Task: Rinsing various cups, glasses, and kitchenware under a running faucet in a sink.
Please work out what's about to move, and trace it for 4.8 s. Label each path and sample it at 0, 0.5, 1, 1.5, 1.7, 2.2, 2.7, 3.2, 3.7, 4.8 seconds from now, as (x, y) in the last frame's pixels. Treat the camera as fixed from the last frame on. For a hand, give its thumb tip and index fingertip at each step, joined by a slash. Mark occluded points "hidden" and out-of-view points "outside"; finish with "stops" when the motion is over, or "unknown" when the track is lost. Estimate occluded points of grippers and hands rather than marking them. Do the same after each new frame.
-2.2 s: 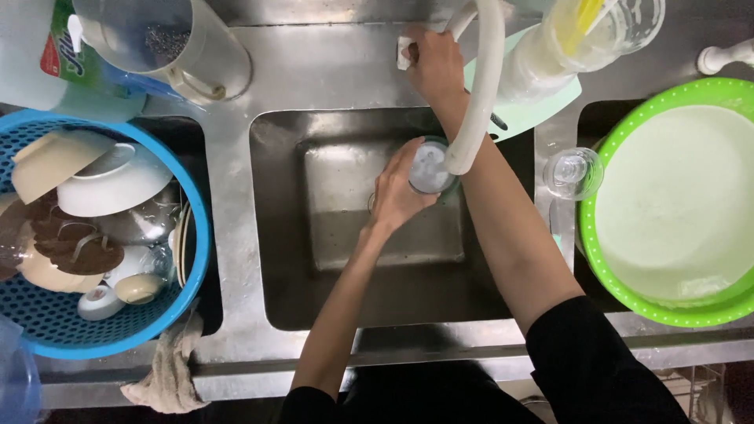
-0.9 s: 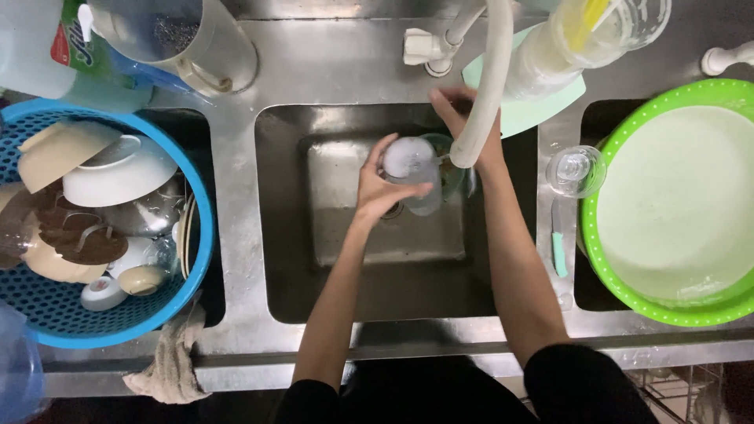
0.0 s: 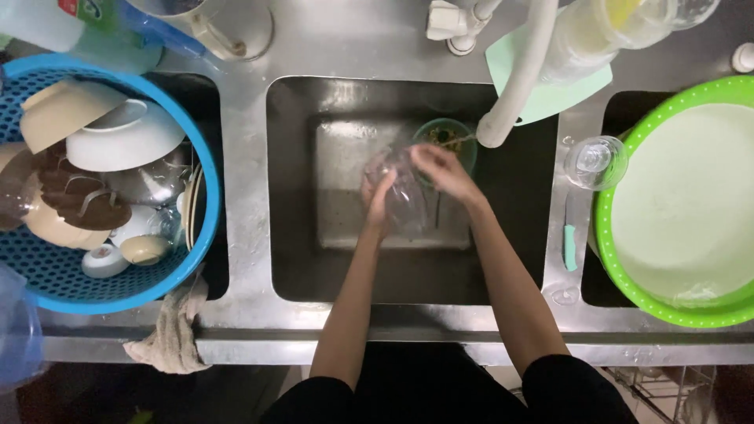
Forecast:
tall clear plastic cup: (401, 194) (374, 206) (369, 154) (420, 194) (435, 231) (447, 241) (419, 153) (443, 129) (428, 138) (352, 208)
small clear plastic cup: (595, 163) (595, 163) (595, 163) (595, 163) (595, 163) (595, 163) (595, 163) (595, 163) (595, 163) (576, 162)
left hand: (396, 170)/(389, 158) (330, 150)/(345, 154) (345, 87)/(364, 89) (374, 148)/(376, 167) (400, 155)/(402, 187) (423, 205)/(416, 201) (400, 120)/(402, 139) (418, 96)/(407, 120) (434, 162)/(417, 113) (357, 213)/(366, 172)
right hand: (409, 157)/(411, 151) (373, 234)/(375, 171) (358, 177)/(381, 120) (406, 222)/(427, 172) (420, 246)/(437, 202) (454, 205)/(435, 228) (452, 126)/(453, 125) (499, 124)/(469, 138) (473, 129)/(466, 128) (558, 181)/(562, 179)

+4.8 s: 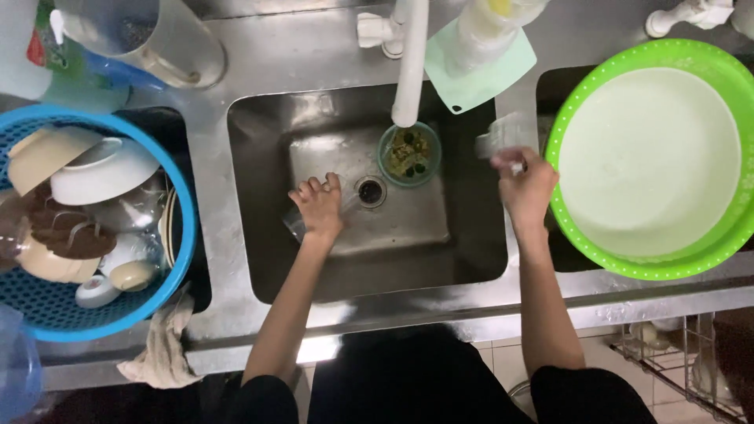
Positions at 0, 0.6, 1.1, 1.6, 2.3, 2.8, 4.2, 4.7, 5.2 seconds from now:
tall clear plastic cup: (320, 214) (302, 213) (317, 226) (287, 212) (177, 164) (180, 168) (137, 178) (171, 167) (185, 164)
small clear plastic cup: (509, 139) (381, 201) (296, 224) (255, 210) (156, 158) (159, 162) (105, 175) (148, 162) (151, 160)
single translucent straw: hidden (389, 278) hidden hidden (350, 197) (320, 159) hidden hidden hidden
left hand: (326, 219)/(329, 180) (317, 224)/(326, 193) (331, 239)/(283, 198) (301, 215)/(245, 186) (217, 159)/(115, 147) (216, 169)/(106, 147) (157, 186)/(83, 159) (200, 178)/(107, 147) (290, 208)/(291, 203)
right hand: (500, 160)/(502, 157) (395, 212)/(398, 215) (297, 268)/(287, 243) (262, 254)/(250, 206) (386, 118)/(373, 133) (326, 167)/(324, 142) (212, 135)/(211, 148) (200, 113)/(195, 104) (404, 79)/(391, 122)

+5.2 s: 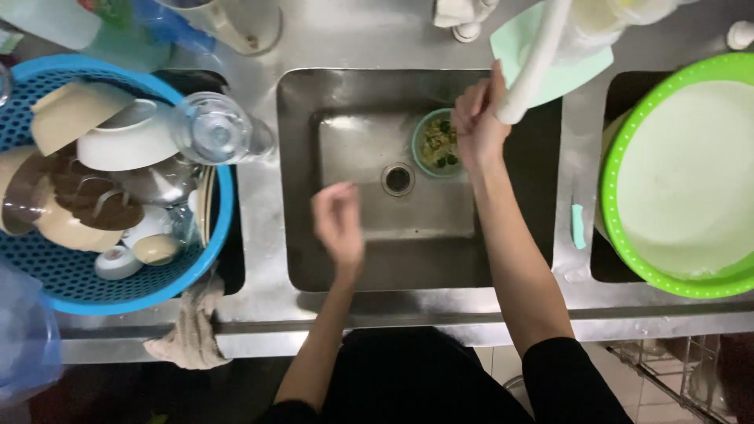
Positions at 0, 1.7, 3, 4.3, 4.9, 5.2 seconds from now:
bunch of yellow and white straws: (622, 6) (720, 177) (457, 124) (449, 163) (468, 146) (469, 146)
left hand: (346, 193)/(347, 189) (434, 154)/(453, 161) (427, 107)/(440, 113) (460, 145)/(454, 156) (479, 109)/(471, 128) (481, 111)/(475, 123)
right hand: (496, 65)/(471, 111) (736, 192)/outside (446, 109)/(438, 101) (445, 93)/(437, 80) (452, 16)/outside (455, 13)/(440, 6)

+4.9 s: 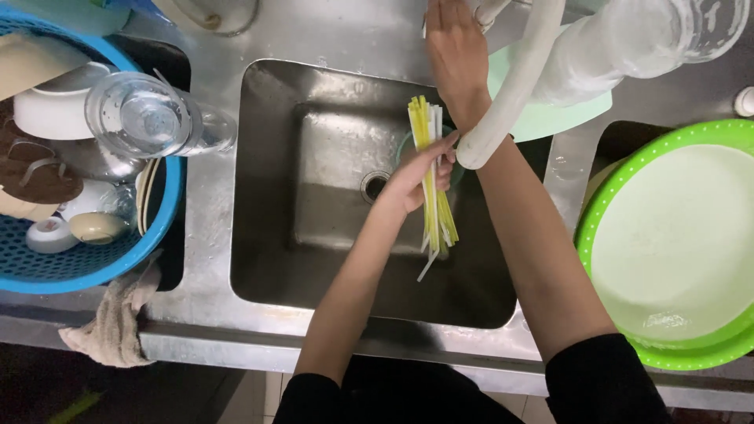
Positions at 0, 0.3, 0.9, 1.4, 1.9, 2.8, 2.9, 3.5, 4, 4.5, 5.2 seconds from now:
bunch of yellow and white straws: (432, 179) (433, 180) (414, 177) (441, 158) (444, 158) (442, 151) (440, 148) (436, 147) (440, 152) (412, 147) (409, 169)
left hand: (458, 137)/(447, 156) (460, 140)/(453, 151) (444, 168)/(438, 176) (444, 188)/(444, 157) (454, 167)/(448, 145) (454, 165)/(443, 140) (456, 165)/(446, 141) (444, 150)/(435, 133) (450, 167)/(443, 144) (417, 109)/(430, 119) (368, 135)/(380, 146)
right hand: (448, 30)/(436, 6) (452, 28)/(437, 18) (420, 105)/(419, 116) (417, 167)/(415, 166) (425, 156)/(421, 145) (422, 150)/(425, 145) (418, 150)/(422, 143) (408, 154)/(410, 140) (411, 161)/(414, 144) (434, 170)/(435, 147) (452, 221)/(478, 150)

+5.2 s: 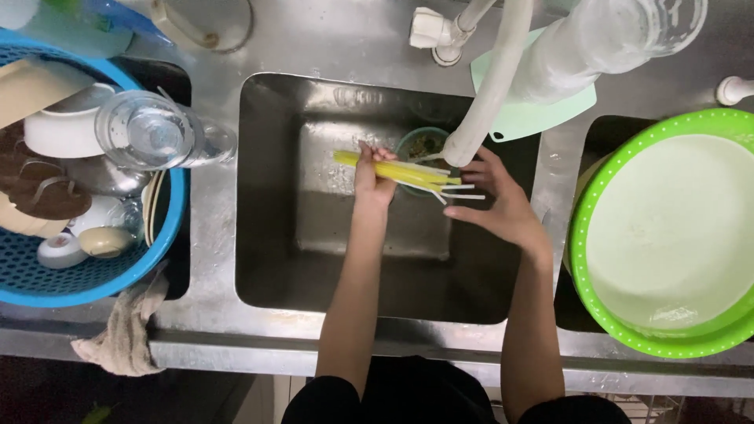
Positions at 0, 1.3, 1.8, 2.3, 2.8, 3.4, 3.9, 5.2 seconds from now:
bunch of yellow and white straws: (403, 173) (413, 169) (426, 171) (423, 171) (426, 169) (410, 156) (414, 177) (433, 157)
left hand: (362, 142)/(374, 152) (371, 173)/(382, 178) (407, 169)/(411, 177) (383, 166)/(387, 167) (402, 166)/(404, 170) (392, 145)/(397, 143) (436, 198)/(449, 176) (451, 149)/(452, 151)
right hand: (445, 221)/(465, 152) (398, 139)/(405, 140) (407, 145)/(417, 150) (396, 158)/(395, 166) (410, 155)/(405, 170) (384, 155)/(391, 162) (390, 206)/(388, 202) (453, 221)/(453, 217)

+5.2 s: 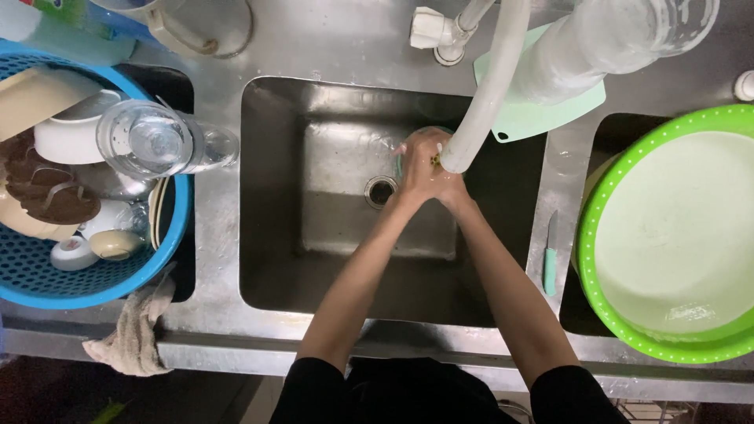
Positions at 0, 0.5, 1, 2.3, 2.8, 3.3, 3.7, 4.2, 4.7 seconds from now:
small clear plastic cup: (146, 139) (146, 139) (146, 139) (146, 139) (146, 139) (146, 139) (125, 142) (67, 154) (124, 147)
bunch of yellow and white straws: (436, 161) (437, 166) (439, 170) (430, 159) (400, 202) (358, 231) (358, 229) (178, 149) (207, 137)
left hand: (453, 154)/(454, 156) (456, 149)/(461, 149) (480, 165)/(464, 149) (393, 175)/(405, 173) (346, 231)/(343, 221) (206, 191)/(57, 168) (176, 156)/(75, 118) (111, 171)/(36, 130) (178, 163)/(75, 117)
right hand: (457, 226)/(457, 222) (479, 236)/(478, 230) (397, 190)/(397, 185) (409, 138)/(401, 159) (378, 195)/(375, 208) (360, 238)/(355, 219) (359, 204)/(346, 198) (129, 144)/(132, 128) (205, 195)/(228, 83)

